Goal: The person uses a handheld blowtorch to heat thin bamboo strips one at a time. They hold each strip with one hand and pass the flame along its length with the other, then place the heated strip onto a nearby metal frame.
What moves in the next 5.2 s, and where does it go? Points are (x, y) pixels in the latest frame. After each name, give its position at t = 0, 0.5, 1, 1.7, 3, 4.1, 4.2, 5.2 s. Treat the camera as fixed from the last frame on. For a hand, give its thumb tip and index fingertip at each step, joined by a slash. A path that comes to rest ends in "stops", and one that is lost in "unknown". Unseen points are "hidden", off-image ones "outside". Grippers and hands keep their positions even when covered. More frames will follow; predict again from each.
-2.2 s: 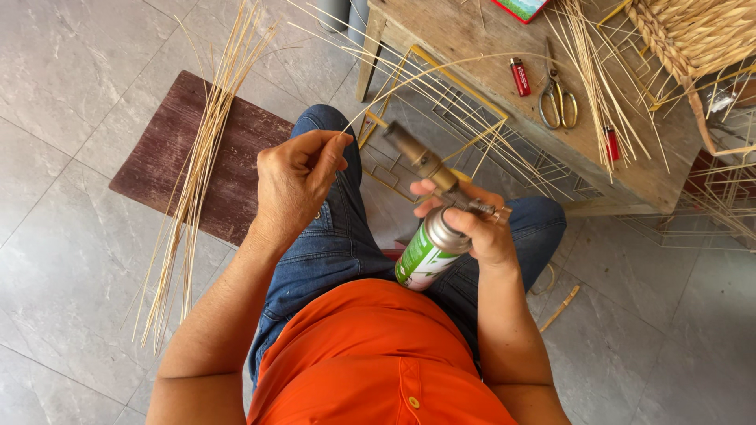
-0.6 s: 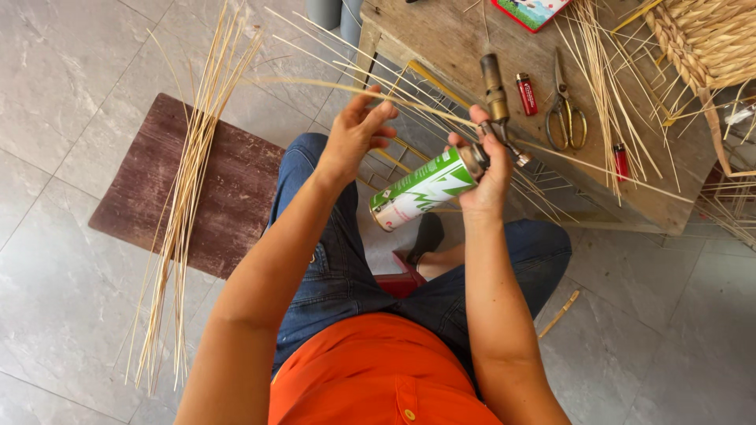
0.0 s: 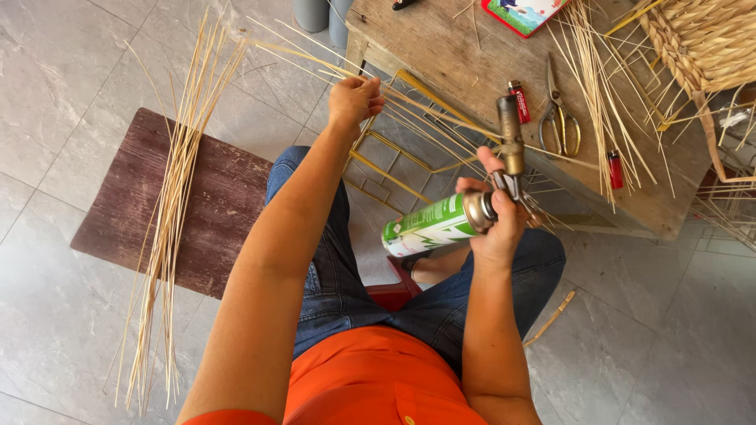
blowtorch with green and white gas canister: (470, 214) (481, 230) (484, 265) (488, 274) (480, 289) (564, 269) (578, 263) (525, 305)
thin bamboo strip: hidden hidden hidden hidden (152, 259) (329, 220) stops
left hand: (377, 77)/(374, 80) (364, 104)/(363, 94) (170, 209)/(158, 206) (169, 212)/(163, 216) (158, 257)/(158, 245) (229, 291)/(229, 278) (229, 292)/(229, 279) (240, 282)/(241, 268)
right hand: (499, 193)/(493, 156) (506, 211)/(512, 174) (514, 251)/(518, 204) (517, 259)/(519, 213) (506, 274)/(506, 228) (604, 254)/(607, 203) (623, 246)/(628, 197) (553, 293)/(539, 240)

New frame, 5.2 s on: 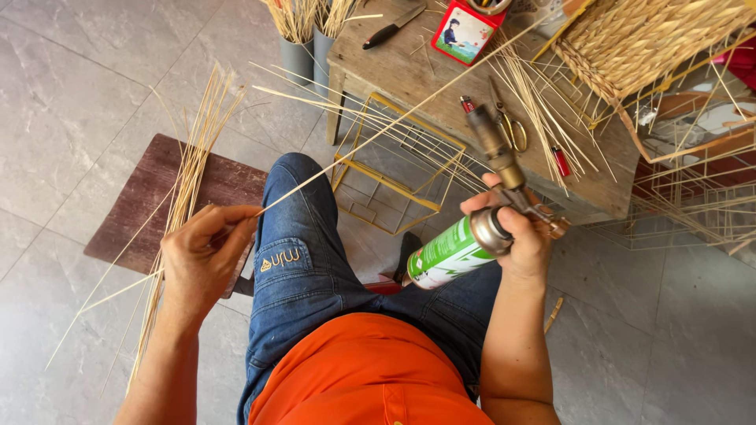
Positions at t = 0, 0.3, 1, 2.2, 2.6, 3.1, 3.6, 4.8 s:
blowtorch with green and white gas canister: (484, 233) (447, 257) (442, 239) (418, 227) (449, 216) (439, 247) (445, 242) (461, 206)
thin bamboo strip: (325, 170) (350, 152) (404, 151) (433, 153) (366, 155) (354, 144) (353, 143) (419, 121)
left hand: (254, 221)/(255, 210) (277, 199)/(278, 189) (331, 191)/(333, 180) (361, 206)/(363, 192) (311, 200)/(311, 192) (308, 186)/(307, 179) (306, 187)/(304, 180) (314, 190)/(312, 180)
right hand: (503, 216)/(486, 179) (459, 240)/(440, 209) (463, 224)/(449, 176) (433, 207)/(420, 162) (467, 197)/(453, 152) (451, 228)/(436, 192) (460, 220)/(444, 185) (477, 183)/(467, 135)

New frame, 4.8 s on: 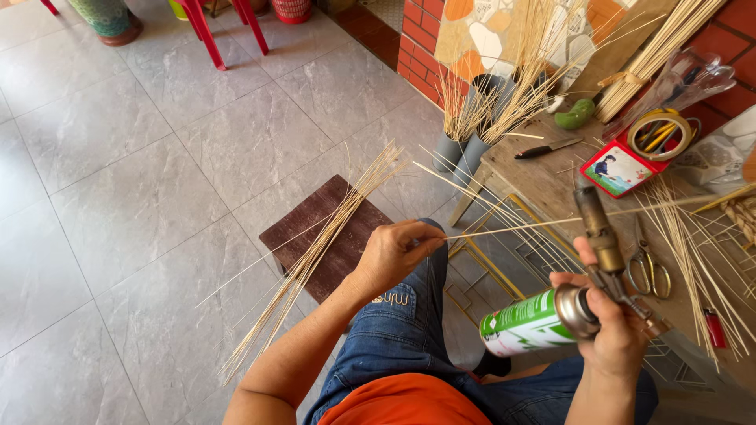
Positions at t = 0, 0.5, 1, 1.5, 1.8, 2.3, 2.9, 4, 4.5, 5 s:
blowtorch with green and white gas canister: (569, 312) (530, 351) (546, 344) (538, 319) (549, 309) (537, 339) (562, 347) (572, 334) (552, 300) (521, 312)
thin bamboo strip: (555, 222) (601, 196) (592, 200) (619, 238) (609, 254) (568, 235) (564, 215) (552, 216) (531, 275) (560, 253)
left hand: (440, 245)/(441, 236) (441, 231)/(443, 223) (442, 230)/(443, 222) (471, 253)/(478, 245) (465, 268)/(474, 256) (445, 242)/(448, 238) (445, 234)/(447, 230) (407, 239)/(411, 232) (363, 271)/(369, 259) (437, 274)/(446, 269)
right hand: (595, 296)/(595, 250) (551, 337)/(540, 297) (570, 330)/(561, 293) (565, 307)/(563, 261) (572, 295)/(573, 254) (559, 325)/(555, 282) (589, 335)/(584, 293) (601, 326)/(599, 281) (576, 283)/(575, 251) (537, 294)/(537, 259)

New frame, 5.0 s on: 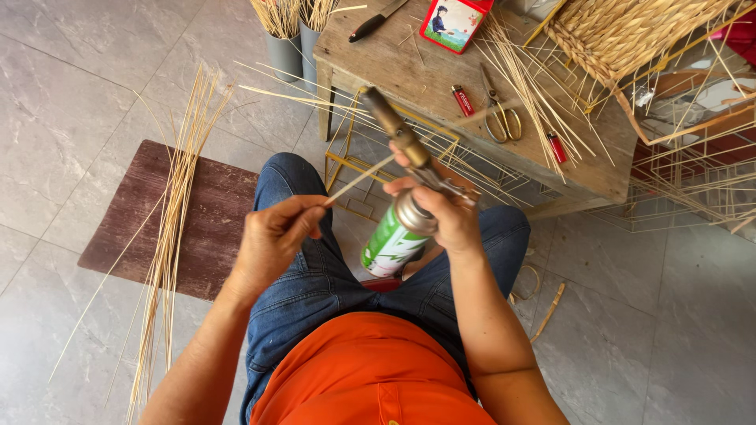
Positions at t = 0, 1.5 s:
blowtorch with green and white gas canister: (412, 214) (528, 212)
thin bamboo strip: (431, 135) (355, 102)
left hand: (321, 213)/(328, 202) (323, 106)/(322, 106)
right hand: (420, 189)/(409, 152) (556, 195)/(550, 163)

